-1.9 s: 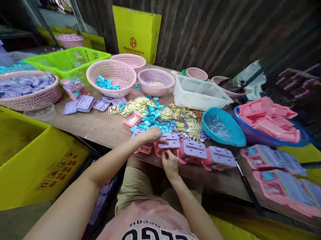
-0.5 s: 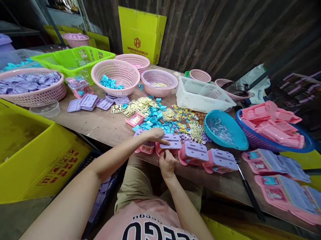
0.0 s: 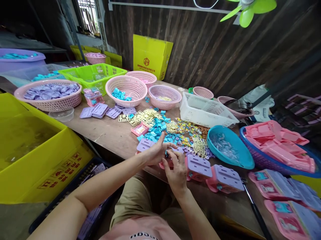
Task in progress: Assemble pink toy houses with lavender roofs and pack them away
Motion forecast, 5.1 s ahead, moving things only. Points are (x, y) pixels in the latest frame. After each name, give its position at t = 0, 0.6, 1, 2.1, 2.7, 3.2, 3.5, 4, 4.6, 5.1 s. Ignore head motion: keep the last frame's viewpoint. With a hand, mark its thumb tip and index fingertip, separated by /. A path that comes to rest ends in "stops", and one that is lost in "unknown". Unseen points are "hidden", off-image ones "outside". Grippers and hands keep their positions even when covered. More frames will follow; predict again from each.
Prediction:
pink toy house with lavender roof: (199, 168) (199, 168) (199, 168) (199, 168) (195, 166) (194, 167) (192, 165) stops
pink toy house with lavender roof: (226, 180) (226, 180) (226, 180) (226, 180) (228, 178) (224, 180) (212, 180) (219, 181) stops
tiny blue plastic clip: (167, 154) (157, 160) (145, 160) hidden hidden hidden hidden hidden hidden hidden
left hand: (161, 132)/(179, 149) (147, 152)/(151, 140) (144, 147)/(145, 141) (144, 147)/(145, 141) (144, 144)/(147, 140) (162, 159)/(169, 148) (165, 159)/(170, 145) (204, 185)/(207, 164) (206, 182)/(209, 162) (160, 133)/(162, 129)
right hand: (165, 159)/(166, 152) (159, 159)/(157, 161) (144, 160)/(143, 166) (143, 160)/(139, 163) (198, 159)/(197, 155) (202, 166)/(205, 162) (217, 164)/(214, 160) (208, 166)/(203, 161) (217, 173)/(210, 168) (223, 166)/(213, 160)

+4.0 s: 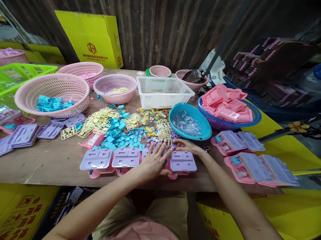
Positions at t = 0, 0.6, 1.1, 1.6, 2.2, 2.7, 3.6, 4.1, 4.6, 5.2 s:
pink toy house with lavender roof: (182, 164) (182, 164) (182, 164) (182, 164) (187, 162) (197, 161) (198, 155) (195, 154) stops
small blue plastic door piece: hidden hidden hidden (169, 154) (205, 176) (205, 172) (197, 160) (194, 157) stops
left hand: (171, 174)/(171, 151) (171, 172)/(170, 149) (117, 137)/(119, 130) (170, 148)/(170, 150) (182, 170)/(187, 151) (194, 160)/(190, 148) (189, 157)/(186, 149) (185, 152)/(184, 147) (184, 152)/(182, 147) (182, 151)/(181, 147)
right hand: (175, 150)/(171, 145) (184, 153)/(178, 150) (185, 146)/(179, 142) (167, 160)/(165, 146) (208, 175)/(200, 169) (205, 176)/(203, 166) (197, 165)/(194, 161) (192, 161)/(193, 161) (191, 161)/(192, 156) (192, 159)/(195, 156)

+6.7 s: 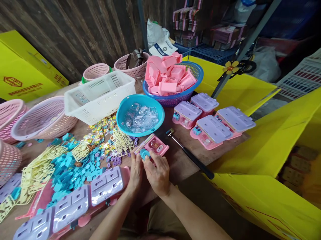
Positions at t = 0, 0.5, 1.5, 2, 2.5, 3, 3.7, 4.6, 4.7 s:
pink toy house with lavender roof: (151, 149) (152, 148) (151, 147) (149, 151) (147, 154) (150, 157) (153, 160) (147, 169) (147, 169)
small blue plastic door piece: (144, 154) (146, 155) (144, 154) (147, 155) (150, 157) (154, 162) (157, 165) (162, 172) (162, 172)
left hand: (140, 158)/(136, 150) (138, 156)/(134, 149) (137, 154)/(136, 148) (139, 154)/(141, 147) (151, 161)/(144, 149) (159, 168)/(147, 151) (160, 169)/(150, 155) (73, 167)/(77, 160) (89, 171)/(92, 166)
right hand: (145, 159)/(144, 157) (145, 161)/(145, 160) (143, 159)/(144, 160) (146, 161)/(147, 162) (152, 165)/(151, 167) (157, 159)/(160, 139) (161, 162)/(164, 145) (176, 153)/(182, 142) (163, 160)/(168, 150)

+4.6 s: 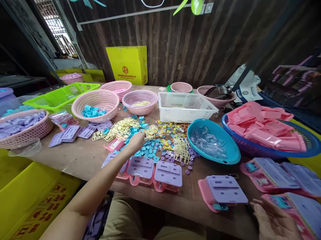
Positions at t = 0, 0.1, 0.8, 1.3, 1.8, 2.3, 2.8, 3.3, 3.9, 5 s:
pink toy house with lavender roof: (168, 177) (168, 177) (168, 177) (168, 177) (170, 174) (171, 175) (175, 174) (182, 182) (181, 179) (184, 177)
small blue plastic door piece: hidden (153, 150) (179, 177) (187, 203) (192, 198) (181, 195) (195, 190) (182, 186) (178, 181) (177, 178)
left hand: (147, 141)/(149, 138) (153, 152)/(155, 150) (181, 175)/(176, 177) (161, 181)/(173, 166) (182, 190)/(190, 182) (182, 187)/(177, 191) (167, 181)/(177, 163) (176, 174)/(177, 167) (173, 177)/(173, 170) (178, 184)/(172, 170)
right hand: (254, 204)/(259, 198) (239, 198)/(241, 192) (186, 189)/(187, 173) (187, 201)/(183, 191) (198, 191)/(191, 185) (179, 197)/(181, 185) (198, 193)/(199, 183) (183, 189)/(185, 184) (177, 185)/(177, 179) (179, 188)/(176, 185)

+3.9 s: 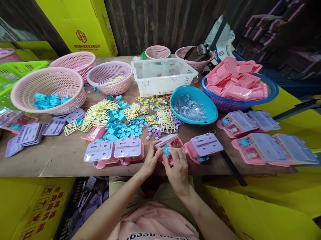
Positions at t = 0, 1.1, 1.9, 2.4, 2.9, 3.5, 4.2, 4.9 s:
pink toy house with lavender roof: (129, 150) (129, 150) (129, 150) (129, 150) (129, 150) (129, 150) (141, 149) (140, 145)
small blue plastic door piece: (167, 151) (165, 148) (168, 152) (173, 162) stops
small blue plastic door piece: hidden hidden hidden hidden hidden (137, 133) (152, 150) (137, 150)
left hand: (161, 148)/(162, 142) (167, 152)/(160, 142) (169, 155)/(163, 144) (172, 167)/(166, 136) (124, 121)/(122, 121) (135, 134)/(136, 137) (141, 148)/(139, 136) (130, 147)/(131, 140)
right hand: (166, 154)/(165, 149) (168, 156)/(165, 154) (173, 149)/(181, 136) (179, 157)/(187, 142) (180, 160)/(181, 152) (151, 153)/(154, 138) (150, 155)/(155, 145) (135, 154)/(138, 153)

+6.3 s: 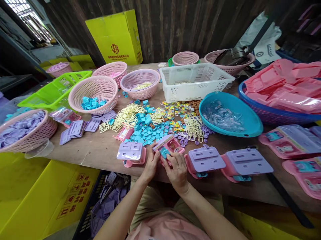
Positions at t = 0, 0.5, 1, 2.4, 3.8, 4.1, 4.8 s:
pink toy house with lavender roof: (131, 153) (131, 153) (131, 153) (131, 153) (137, 157) (137, 158) (137, 155)
small blue plastic door piece: (165, 153) (163, 151) (164, 153) (169, 163) stops
left hand: (158, 150)/(157, 144) (164, 154)/(157, 144) (165, 157)/(158, 144) (136, 134)/(137, 135) (130, 155)/(131, 148) (124, 157)/(130, 150) (128, 158)/(131, 153)
right hand: (165, 158)/(164, 157) (166, 157)/(164, 155) (169, 151)/(171, 139) (176, 162)/(171, 154) (139, 166)/(143, 161) (134, 164)/(138, 162) (134, 163)/(132, 162)

